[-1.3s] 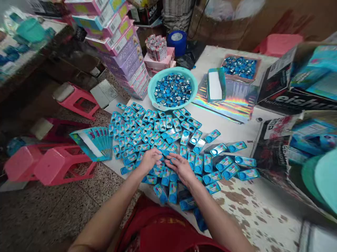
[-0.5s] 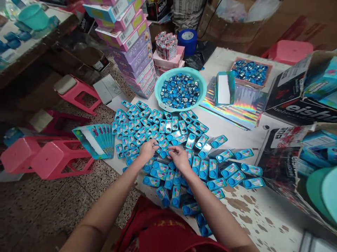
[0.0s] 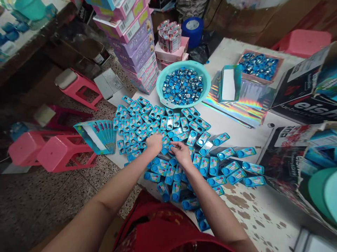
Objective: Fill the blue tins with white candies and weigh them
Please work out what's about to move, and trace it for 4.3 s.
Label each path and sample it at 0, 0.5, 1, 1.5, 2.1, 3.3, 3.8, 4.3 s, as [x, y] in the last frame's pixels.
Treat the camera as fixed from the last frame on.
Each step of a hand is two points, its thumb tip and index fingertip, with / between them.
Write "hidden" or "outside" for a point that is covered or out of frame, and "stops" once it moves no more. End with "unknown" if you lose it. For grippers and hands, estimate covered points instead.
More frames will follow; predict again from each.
handful of blue and silver caps: hidden hidden hidden [186, 97] [185, 102] [132, 166] [129, 165] [127, 166]
left hand: [159, 144]/[159, 139] [165, 151]/[161, 151] [155, 139]/[157, 134] [154, 140]/[156, 134] [155, 140]/[157, 134] [129, 155]/[132, 155] [122, 151]/[124, 147] [127, 154]/[130, 153]
right hand: [169, 147]/[170, 144] [162, 150]/[164, 149] [186, 102]/[186, 98] [179, 102]/[184, 95] [181, 89]/[181, 97] [130, 159]/[133, 160] [128, 157]/[130, 156] [127, 155]/[126, 157]

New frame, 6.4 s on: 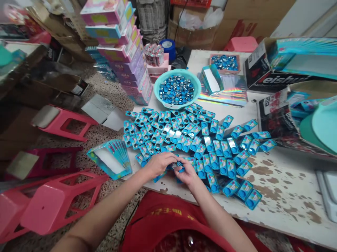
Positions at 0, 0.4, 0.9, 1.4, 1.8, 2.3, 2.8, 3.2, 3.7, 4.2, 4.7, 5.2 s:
handful of blue and silver caps: [179, 167] [165, 173] [168, 169] [174, 167] [164, 173] [169, 170] [164, 163] [173, 159] [176, 162] [178, 158] [173, 164] [188, 156]
left hand: [171, 161]/[177, 161] [156, 169]/[159, 168] [145, 154]/[143, 151] [144, 155]/[144, 152] [159, 164]/[159, 164] [151, 151]/[151, 147] [162, 158]/[159, 157] [151, 146]/[154, 145] [154, 145]/[155, 143] [156, 144]/[156, 141] [169, 154]/[171, 154] [167, 138]/[166, 134]
right hand: [173, 157]/[175, 156] [160, 162]/[159, 163] [163, 159]/[162, 159] [170, 155]/[172, 157] [159, 161]/[160, 164] [163, 161]/[167, 164] [159, 155]/[160, 159] [171, 149]/[170, 148] [173, 152]/[173, 150] [177, 153]/[175, 148] [168, 158]/[168, 156] [187, 149]/[184, 145]

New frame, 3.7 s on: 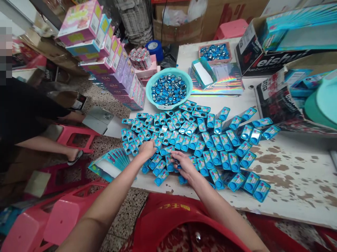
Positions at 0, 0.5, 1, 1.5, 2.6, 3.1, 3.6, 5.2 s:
handful of blue and silver caps: [176, 163] [177, 159] [173, 166] [187, 155] [182, 153] [171, 160] hidden hidden
left hand: [153, 148]/[154, 147] [155, 148]/[155, 144] [168, 156]/[170, 156] [165, 140]/[164, 135] [162, 134]/[160, 129] [168, 155]/[170, 155] [152, 142]/[150, 138] [156, 130]/[155, 127]
right hand: [171, 154]/[172, 152] [175, 154]/[173, 149] [167, 160]/[167, 159] [185, 148]/[182, 144] [183, 145]/[180, 145] [172, 147]/[168, 150] [175, 147]/[171, 148] [172, 100]/[173, 95]

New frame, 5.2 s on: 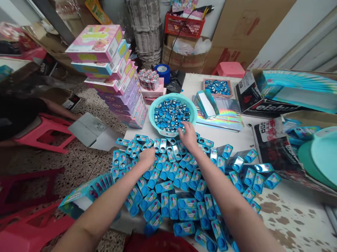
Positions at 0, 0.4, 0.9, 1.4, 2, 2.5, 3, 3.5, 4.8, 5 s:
handful of blue and silver caps: hidden hidden [184, 120] [199, 139] [185, 166] [196, 184] [195, 185] [190, 192] [198, 184] [202, 185]
left hand: [155, 159]/[154, 154] [155, 159]/[153, 155] [156, 157]/[154, 155] [162, 125]/[157, 121] [179, 157]/[176, 153] [171, 150]/[169, 147] [190, 164]/[187, 159] [192, 179]/[186, 182] [179, 155]/[179, 154] [179, 155]/[178, 152]
right hand: [178, 130]/[179, 124] [175, 129]/[176, 121] [181, 112]/[182, 115] [200, 132]/[198, 134] [187, 159]/[186, 159] [195, 174]/[194, 175] [196, 177]/[194, 176] [188, 188]/[185, 181] [191, 178]/[190, 179] [196, 178]/[194, 180]

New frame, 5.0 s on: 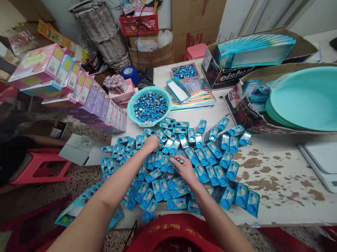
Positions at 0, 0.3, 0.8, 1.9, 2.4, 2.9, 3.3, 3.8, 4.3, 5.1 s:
handful of blue and silver caps: [179, 162] [178, 160] [181, 158] [189, 154] [192, 153] [194, 149] [190, 151] [191, 155] [200, 158] [200, 150]
left hand: [160, 144]/[159, 142] [162, 144]/[160, 141] [162, 141]/[162, 139] [171, 133]/[171, 132] [173, 136]/[173, 132] [173, 135]/[171, 131] [191, 145]/[186, 146] [197, 156]/[192, 151] [196, 151]/[198, 153] [178, 122]/[178, 120]
right hand: [170, 157]/[173, 160] [172, 156]/[172, 156] [174, 151]/[175, 150] [185, 145]/[185, 146] [188, 144]/[187, 145] [190, 142]/[189, 143] [186, 152]/[187, 150] [190, 157]/[193, 151] [197, 153]/[194, 147] [196, 141]/[193, 141]

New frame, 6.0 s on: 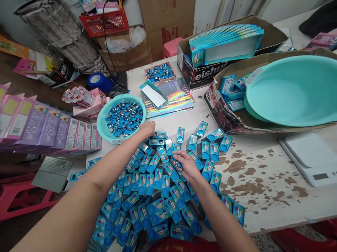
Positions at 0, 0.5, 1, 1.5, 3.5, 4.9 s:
handful of blue and silver caps: [177, 163] [175, 157] [176, 160] [178, 158] [171, 160] hidden
left hand: [155, 137]/[154, 129] [168, 144]/[165, 141] [157, 141]/[157, 138] [162, 142]/[159, 137] [152, 135]/[153, 129] [153, 137]/[150, 133]
right hand: [173, 154]/[173, 153] [169, 150]/[174, 151] [174, 149]/[172, 151] [176, 147]/[173, 148] [168, 145]/[165, 147] [154, 130]/[157, 128]

